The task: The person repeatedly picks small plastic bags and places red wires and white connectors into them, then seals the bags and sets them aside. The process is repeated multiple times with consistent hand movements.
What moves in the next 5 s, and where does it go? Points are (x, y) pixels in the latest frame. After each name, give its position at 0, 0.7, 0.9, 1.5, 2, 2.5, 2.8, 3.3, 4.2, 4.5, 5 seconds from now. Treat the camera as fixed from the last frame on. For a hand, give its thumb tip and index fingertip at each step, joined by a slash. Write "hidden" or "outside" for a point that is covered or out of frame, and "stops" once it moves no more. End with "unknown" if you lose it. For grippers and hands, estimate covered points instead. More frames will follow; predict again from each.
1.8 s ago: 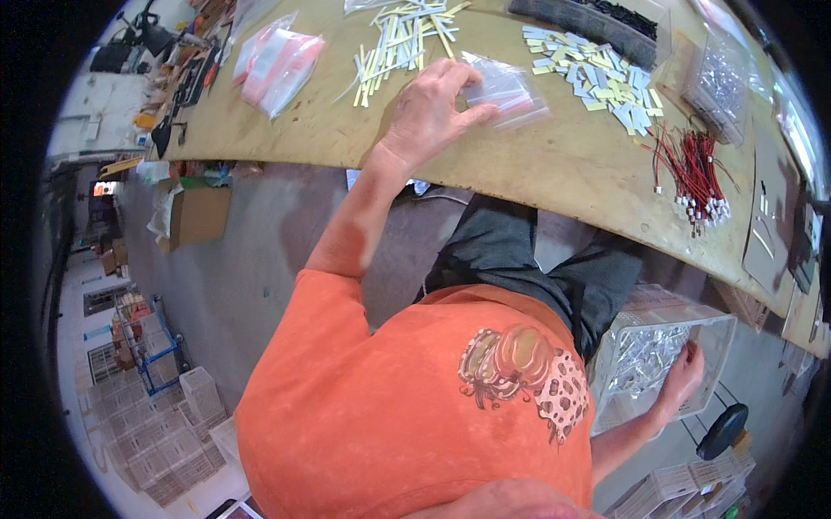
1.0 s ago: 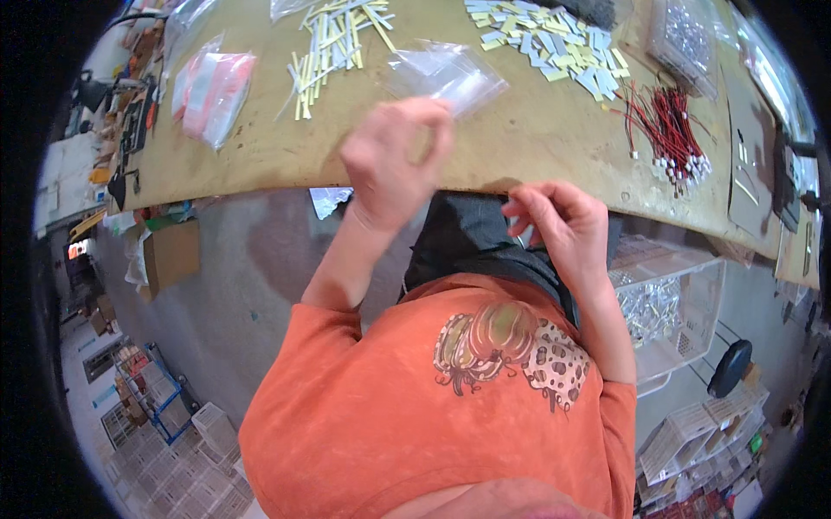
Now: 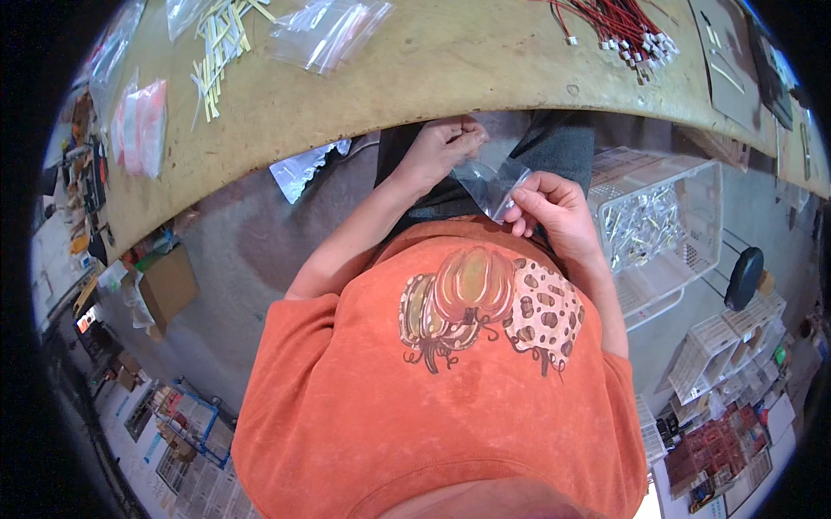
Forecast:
small clear zip bag: (491, 182) (513, 180) (510, 180) (508, 183) (525, 177) (499, 151) (462, 159) (456, 160) (467, 167) (471, 160) (492, 164)
long yellow-white adhesive strip: hidden hidden hidden hidden hidden hidden hidden hidden (426, 132) (460, 144) (485, 155)
left hand: (484, 136)/(484, 139) (514, 169)/(508, 159) (511, 170)/(507, 159) (501, 167)/(494, 163) (508, 195)/(501, 188) (490, 178)/(481, 172) (441, 175)/(436, 169) (233, 62)/(226, 63) (454, 141)/(448, 126) (437, 138)/(428, 128) (473, 166)/(472, 155)
right hand: (517, 188)/(513, 198) (522, 157)/(517, 168) (519, 158)/(512, 168) (511, 166)/(513, 185) (533, 158)/(526, 185) (514, 146)/(512, 133) (489, 173)/(478, 165) (484, 171)/(475, 164) (480, 167)/(472, 153) (493, 177)/(485, 159) (502, 157)/(501, 147)

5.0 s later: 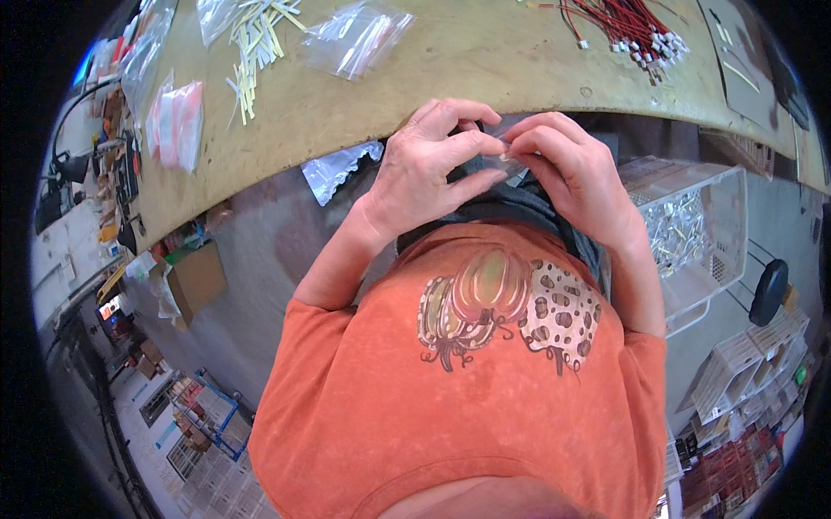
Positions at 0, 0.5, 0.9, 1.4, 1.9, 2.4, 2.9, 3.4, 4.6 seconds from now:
small clear zip bag: (512, 166) (516, 164) (520, 165) (540, 169) (532, 167) (528, 167) (530, 145) (536, 152) (559, 136)
small rectangular adhesive pad: hidden hidden hidden hidden (452, 56) (430, 16) (454, 12) (538, 132) hidden
left hand: (495, 168)/(493, 157) (504, 163)/(501, 149) (504, 173)/(500, 168) (475, 80)/(481, 27) (470, 55)/(461, 43) (426, 26)/(438, 4) (442, 24)/(454, 9) (524, 131)/(538, 114) outside
right hand: (521, 159)/(520, 149) (525, 158)/(526, 146) (531, 176)/(531, 166) (558, 176)/(562, 169) (549, 180)/(551, 171) (545, 178)/(550, 172) (546, 166)/(550, 157) (549, 170)/(553, 152) (571, 160)/(577, 153)

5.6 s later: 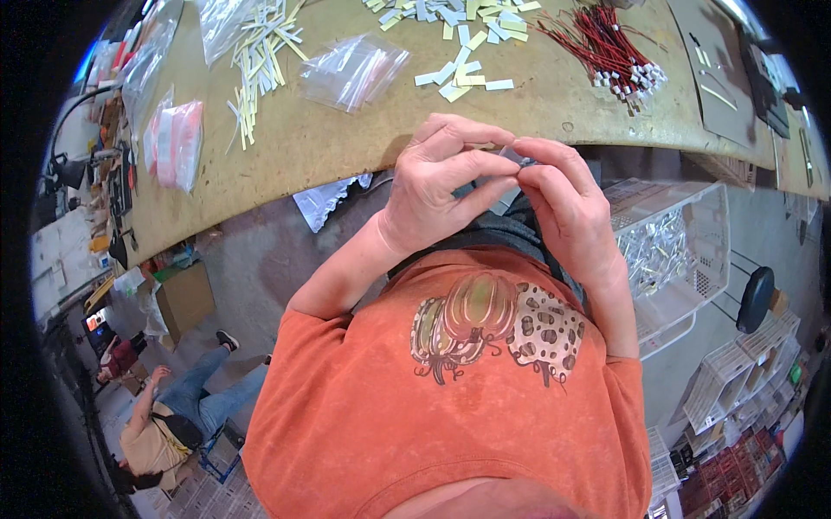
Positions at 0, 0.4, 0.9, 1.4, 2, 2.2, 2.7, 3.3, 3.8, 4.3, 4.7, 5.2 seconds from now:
small clear zip bag: (512, 179) (526, 191) (550, 176) (565, 171) (587, 145) (567, 158) (550, 162) (548, 167) (549, 166) (550, 160) (521, 178) (511, 169)
small black plastic piece: hidden hidden hidden hidden hidden hidden hidden hidden outside (480, 5) (544, 151) hidden
left hand: (503, 180)/(506, 168) (510, 190)/(517, 177) (573, 140)/(579, 125) outside (591, 114)/(597, 105) (565, 127)/(575, 118) outside outside outside outside (526, 156)/(535, 141) (504, 177)/(514, 150)
right hand: (522, 188)/(524, 175) (539, 201)/(539, 186) (566, 198)/(571, 184) (579, 193)/(590, 187) (590, 169)/(600, 161) (575, 170)/(584, 164) (562, 183)/(567, 175) (564, 184)/(569, 175) (569, 183)/(572, 175) (564, 181)/(568, 173) (534, 177)/(542, 168) (528, 178)/(530, 165)

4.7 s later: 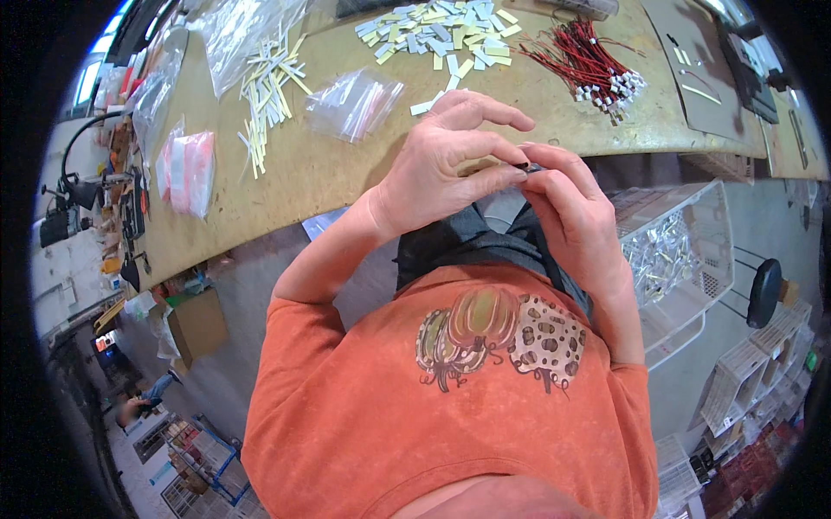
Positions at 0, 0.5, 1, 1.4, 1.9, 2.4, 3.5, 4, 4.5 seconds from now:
small clear zip bag: (512, 195) (502, 187) (502, 204) (510, 206) (515, 213) (528, 211) hidden hidden hidden
small clear zip bag: hidden hidden hidden hidden hidden hidden (349, 101) (336, 102) (473, 171)
left hand: (514, 174)/(521, 159) (497, 195)/(504, 169) (499, 201)/(503, 186) (500, 191)/(504, 187) (503, 196)/(504, 192) (503, 196)/(507, 194) (345, 110)/(340, 108) (325, 110)/(325, 109) (451, 184)/(445, 182)
right hand: (524, 192)/(530, 183) (518, 194)/(518, 181) (520, 202)/(512, 190) (522, 199)/(520, 187) (525, 202)/(526, 188) (547, 188)/(540, 184) (695, 268)/(698, 259) (598, 219)/(588, 217) (483, 186)/(472, 186)

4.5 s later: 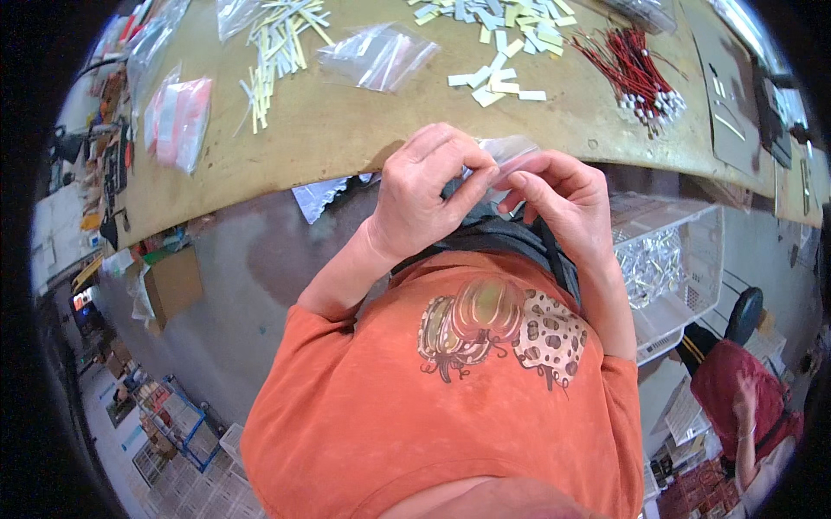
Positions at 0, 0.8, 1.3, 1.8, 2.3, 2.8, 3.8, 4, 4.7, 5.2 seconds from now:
small clear zip bag: (506, 158) (512, 155) (515, 165) (549, 188) (509, 206) (508, 203) (440, 206) (347, 201) (354, 174) (463, 202)
long yellow-white adhesive strip: hidden hidden hidden hidden hidden hidden (305, 115) (306, 140) (294, 174) (459, 195)
long white adhesive strip: hidden hidden hidden hidden hidden hidden (304, 64) (313, 85) stops
left hand: (480, 167)/(476, 165) (497, 178)/(499, 177) (504, 184)/(505, 189) (528, 218)/(520, 211) (440, 168)/(441, 157) (296, 69)/(286, 76) (284, 145)/(282, 141) (281, 168)/(280, 163) (258, 200)/(246, 194) (440, 202)/(437, 193)
right hand: (514, 175)/(501, 172) (516, 173)/(511, 190) (526, 181)/(516, 207) (548, 216)/(558, 198) (532, 222)/(522, 211) (535, 215)/(527, 205) (468, 212)/(461, 206) (366, 187)/(362, 181) (386, 174)/(369, 166) (487, 215)/(478, 201)

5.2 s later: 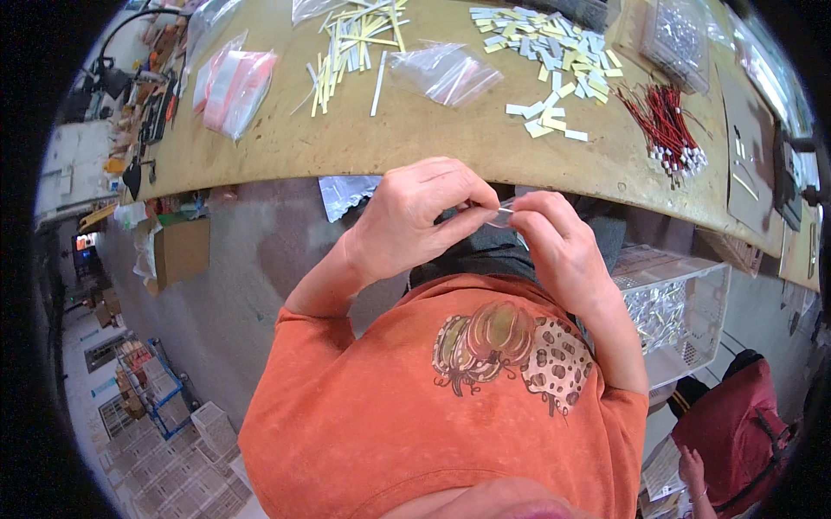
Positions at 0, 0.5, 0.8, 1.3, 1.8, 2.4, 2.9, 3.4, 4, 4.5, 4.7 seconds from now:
small clear zip bag: (503, 219) (543, 228) (547, 228) (549, 226) (558, 219) (553, 217) (557, 223) (577, 222) (587, 227) stops
pair of small adhesive pads: hidden (564, 130) (562, 130) (552, 113) (565, 128) (558, 205) (562, 217) hidden hidden hidden hidden
red wire with white connector: hidden hidden hidden hidden hidden hidden hidden hidden hidden (651, 120) (650, 102)
left hand: (485, 213)/(486, 204) (535, 197)/(534, 191) (549, 129)/(550, 118) (535, 115)/(532, 107) (548, 139)/(545, 133) (540, 210)/(547, 200) (546, 218)/(557, 207) (570, 157)/(569, 150) (664, 136)/(664, 125) (644, 118)/(655, 115) (643, 110)/(647, 105)
right hand: (521, 236)/(517, 220) (555, 249)/(557, 234) (560, 249)/(562, 236) (560, 249)/(561, 237) (570, 244)/(571, 228) (559, 238)/(563, 224) (572, 226)/(576, 219) (598, 224)/(600, 218) (595, 239)/(601, 232) (599, 242)/(606, 235) (605, 241)/(610, 235)

